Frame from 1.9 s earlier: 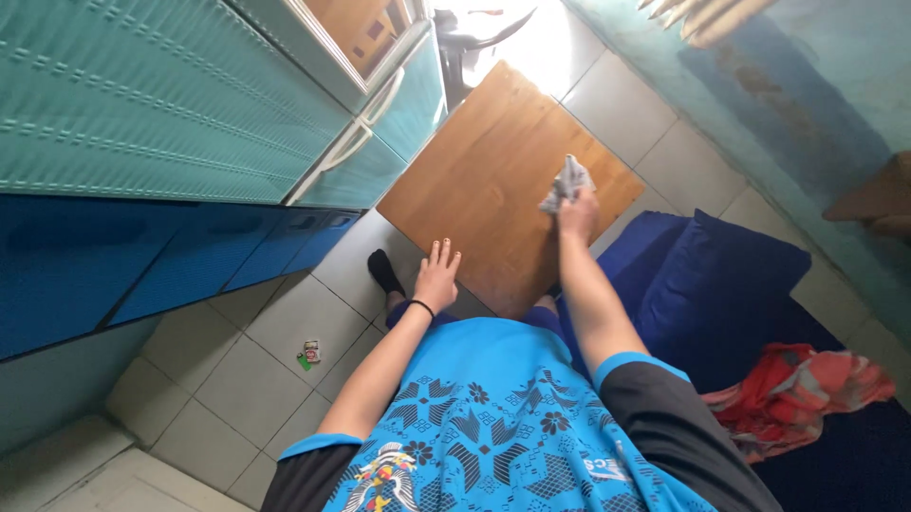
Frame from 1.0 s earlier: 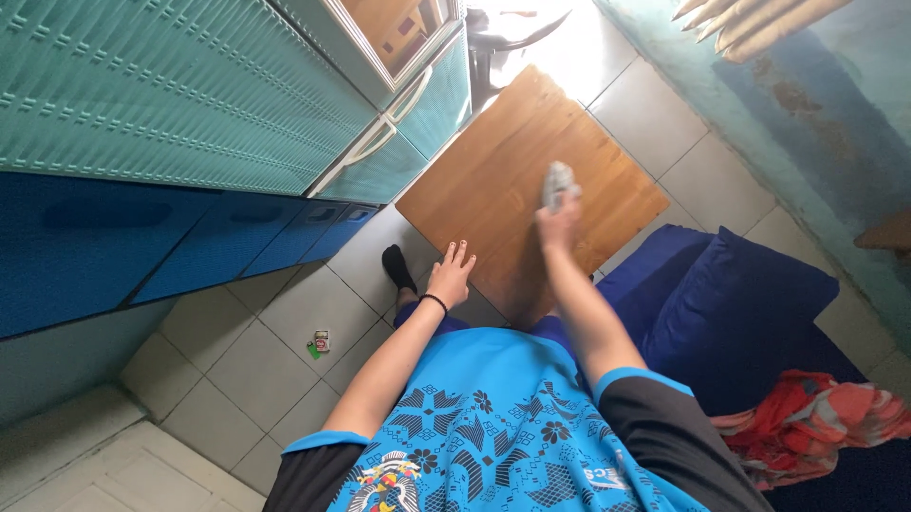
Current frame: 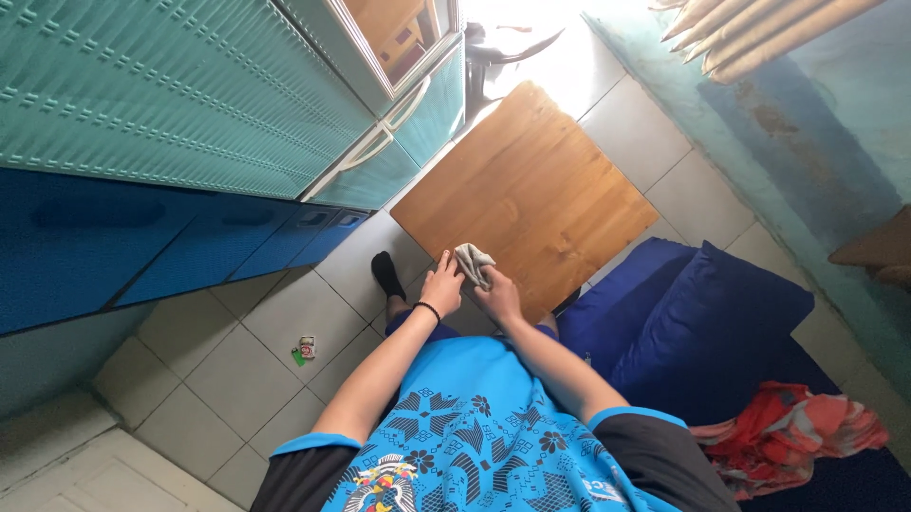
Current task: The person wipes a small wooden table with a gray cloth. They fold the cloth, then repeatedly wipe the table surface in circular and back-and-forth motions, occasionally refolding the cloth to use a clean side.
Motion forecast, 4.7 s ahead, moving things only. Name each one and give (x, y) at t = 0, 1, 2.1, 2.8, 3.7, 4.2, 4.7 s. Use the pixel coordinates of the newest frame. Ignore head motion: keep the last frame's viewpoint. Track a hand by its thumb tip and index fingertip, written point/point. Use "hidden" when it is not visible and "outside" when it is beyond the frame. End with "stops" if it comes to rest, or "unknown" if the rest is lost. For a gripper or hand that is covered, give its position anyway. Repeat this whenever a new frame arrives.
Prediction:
gray cloth: (474, 263) (517, 201) (607, 164) (564, 157) (572, 212) (493, 255) (544, 226)
right hand: (475, 290)/(478, 268) (532, 219)/(533, 201) (587, 182)/(600, 170) (569, 167)/(575, 156) (574, 227)/(582, 213) (506, 278)/(505, 255) (535, 243)/(545, 231)

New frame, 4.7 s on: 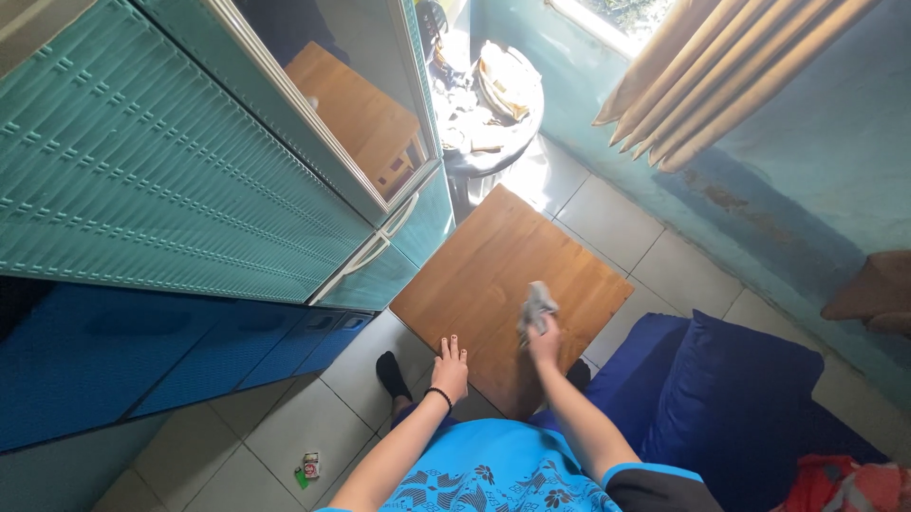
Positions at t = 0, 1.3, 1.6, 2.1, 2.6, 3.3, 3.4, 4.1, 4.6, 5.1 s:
gray cloth: (537, 307) (579, 293) (510, 325) (591, 283) (482, 344) (454, 325) (465, 320) (505, 328) (607, 281) (490, 311)
right hand: (531, 324)/(539, 311) (586, 311)/(587, 297) (517, 352)/(517, 337) (594, 302)/(598, 288) (498, 365)/(494, 346) (474, 335)/(472, 319) (481, 335)/(478, 319) (505, 355)/(509, 336) (597, 296)/(609, 286) (509, 327)/(505, 309)

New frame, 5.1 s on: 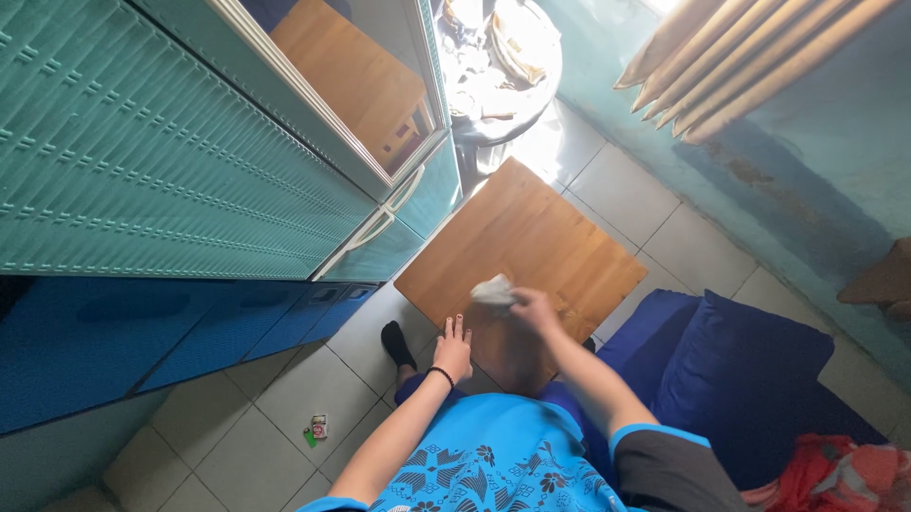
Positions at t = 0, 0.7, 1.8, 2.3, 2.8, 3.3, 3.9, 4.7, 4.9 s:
gray cloth: (494, 293) (454, 297) (557, 248) (464, 301) (577, 251) (480, 309) (510, 274) (561, 259) (475, 314)
right hand: (513, 310)/(510, 292) (472, 318)/(470, 300) (568, 264)/(572, 252) (481, 327)/(479, 309) (579, 265)/(585, 256) (491, 332)/(489, 315) (517, 299)/(521, 287) (552, 280)/(556, 275) (492, 335)/(490, 315)

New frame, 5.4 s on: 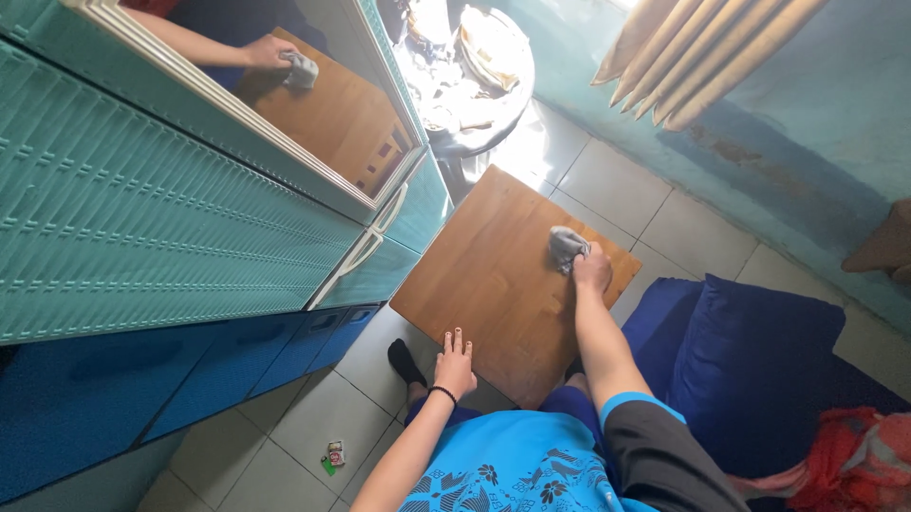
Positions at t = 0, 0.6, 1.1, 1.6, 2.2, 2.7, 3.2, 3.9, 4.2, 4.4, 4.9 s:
gray cloth: (567, 246) (498, 352) (483, 391) (507, 405) (605, 390) (626, 415) (507, 379) (432, 380) (423, 358) (476, 414) (437, 488)
slim gray vape pen: hidden (624, 458) (624, 458) (624, 458) (624, 458) (642, 466) (633, 468) hidden outside outside outside
left hand: (469, 375)/(467, 343) (469, 387)/(456, 353) (457, 386)/(490, 354) (475, 356)/(487, 356) (531, 386)/(537, 363) (543, 418)/(556, 397) (457, 351)/(456, 333) (433, 342)/(440, 326) (433, 327)/(438, 313) (482, 383)/(495, 364) (497, 364)/(499, 311)
right hand: (581, 256)/(582, 248) (505, 362)/(506, 344) (467, 385)/(471, 383) (514, 426)/(516, 411) (618, 504)/(617, 493) (636, 467)/(648, 463) (630, 469)/(613, 446) outside outside outside outside

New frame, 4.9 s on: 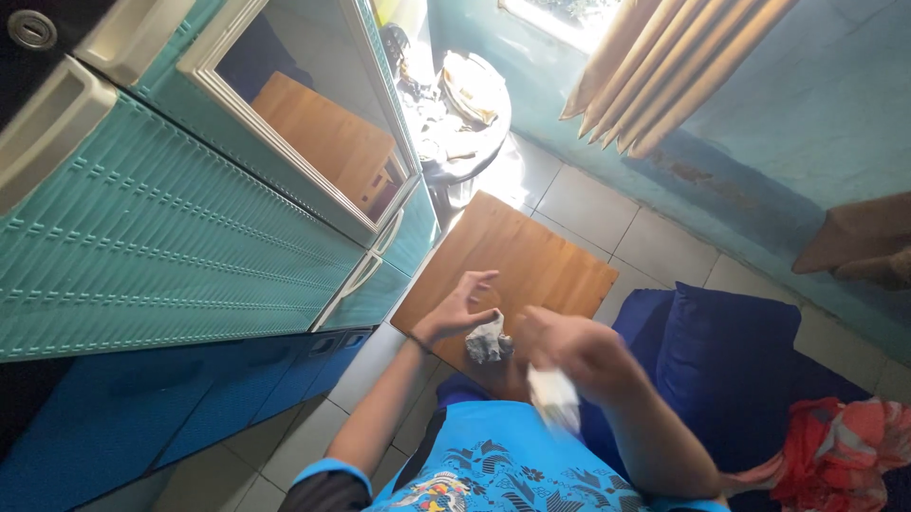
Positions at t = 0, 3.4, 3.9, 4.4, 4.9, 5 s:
gray cloth: (487, 340) (491, 312) (497, 309) (491, 353) (543, 295) (548, 264)
right hand: (563, 370)/(546, 387) (506, 327)/(494, 308) (503, 335)/(498, 310) (515, 372)/(503, 347) (558, 306)/(557, 290) (555, 282)/(562, 264)

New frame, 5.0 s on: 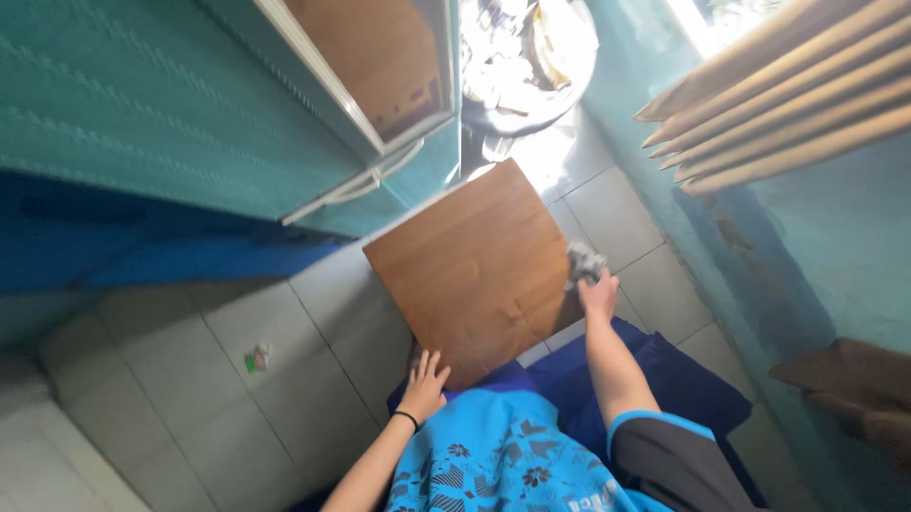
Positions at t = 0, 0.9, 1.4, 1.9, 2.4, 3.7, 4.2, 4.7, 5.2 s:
gray cloth: (584, 263) (525, 228) (455, 328) (458, 297) (501, 265) (500, 292) (508, 275) (481, 289) (386, 332)
left hand: (439, 393)/(445, 367) (438, 403)/(427, 379) (445, 404)/(427, 386) (427, 415)/(413, 386) (423, 413)/(416, 393) (420, 405)/(413, 386) (422, 402)/(414, 382) (420, 405)/(414, 383) (425, 398)/(423, 382)
right hand: (579, 282)/(595, 270) (530, 248)/(535, 239) (470, 334)/(467, 310) (468, 301)/(465, 293) (500, 280)/(504, 266) (496, 306)/(511, 293) (501, 279)/(515, 276) (496, 299)/(489, 284) (403, 352)/(395, 320)

